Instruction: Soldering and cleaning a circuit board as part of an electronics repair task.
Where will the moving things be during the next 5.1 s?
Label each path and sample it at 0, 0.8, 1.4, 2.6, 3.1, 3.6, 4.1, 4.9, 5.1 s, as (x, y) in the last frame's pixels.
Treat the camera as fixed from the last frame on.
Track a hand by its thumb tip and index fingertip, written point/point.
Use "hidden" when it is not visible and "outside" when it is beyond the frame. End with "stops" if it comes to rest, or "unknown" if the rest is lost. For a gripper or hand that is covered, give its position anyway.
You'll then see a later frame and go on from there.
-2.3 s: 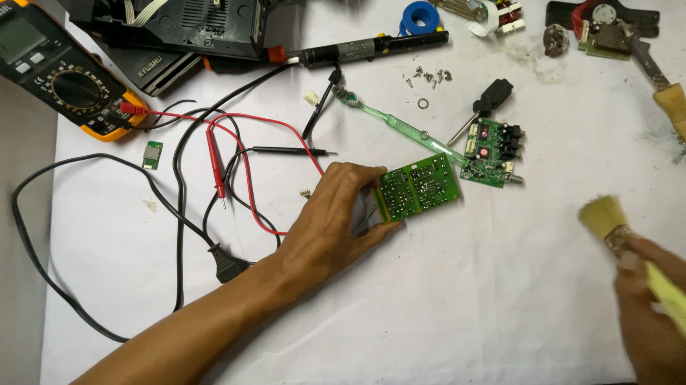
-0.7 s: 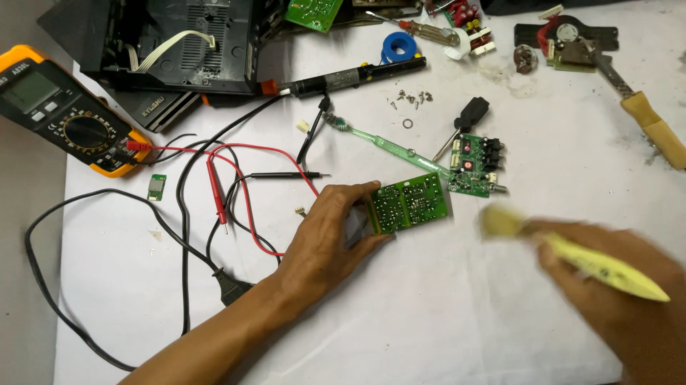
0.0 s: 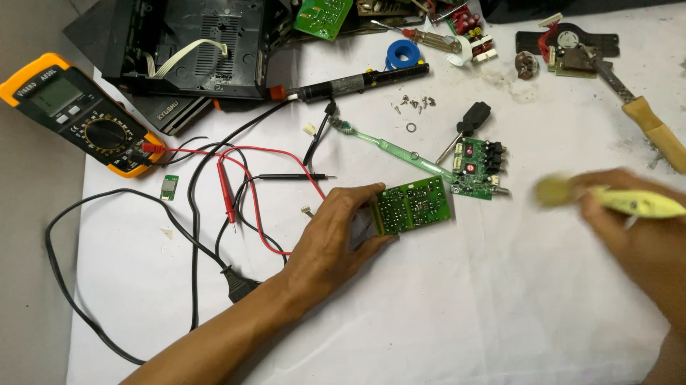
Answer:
green rectangular circuit board: (414, 205) (413, 206) (416, 203) (413, 205) (413, 205) (414, 203) (414, 199) (410, 189) (411, 190)
yellow-handled paintbrush: (609, 199) (585, 140) (502, 240) (515, 261) (549, 229) (524, 235) (581, 184) (447, 298) (431, 302)
left hand: (392, 236)/(378, 185) (393, 238)/(378, 190) (392, 235)/(373, 189) (391, 235)/(374, 186) (391, 236)/(374, 186) (392, 236)/(374, 185) (392, 235)/(368, 182) (384, 229)/(352, 179) (385, 228)/(353, 180)
right hand: (580, 204)/(567, 200) (546, 136)/(556, 116) (491, 236)/(477, 215) (497, 261)/(501, 239) (541, 225)/(527, 214) (508, 230)/(510, 224) (568, 180)/(558, 159) (464, 310)/(445, 309) (446, 319)/(423, 313)

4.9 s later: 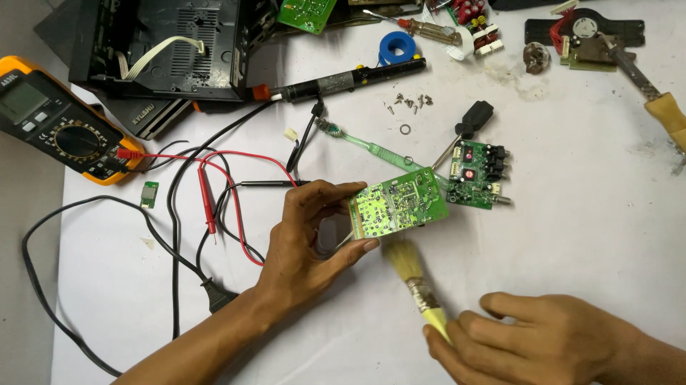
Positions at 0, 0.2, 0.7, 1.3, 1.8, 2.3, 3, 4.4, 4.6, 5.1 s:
green rectangular circuit board: (399, 203) (400, 204) (398, 204) (392, 200) (411, 233) (422, 259) (421, 261) (419, 257) (419, 253) (404, 227)
yellow-handled paintbrush: (437, 324) (421, 327) (419, 328) (431, 317) (587, 144) (399, 38) (399, 61) (600, 42) (589, 58) (632, 127)
left hand: (371, 246)/(335, 192) (372, 245)/(336, 192) (367, 246)/(334, 197) (365, 242)/(324, 203) (381, 269)/(345, 235) (389, 290)/(365, 261) (389, 286)/(373, 260) (390, 283)/(376, 254) (392, 284)/(374, 249) (379, 265)/(345, 221)
right hand: (456, 338)/(434, 336) (436, 347)/(412, 338) (436, 345)/(411, 336) (444, 345)/(429, 332) (562, 139)/(566, 113) (407, 58)/(404, 26) (402, 77)/(390, 59) (588, 41)/(595, 28) (570, 61)/(584, 40) (618, 119)/(637, 103)

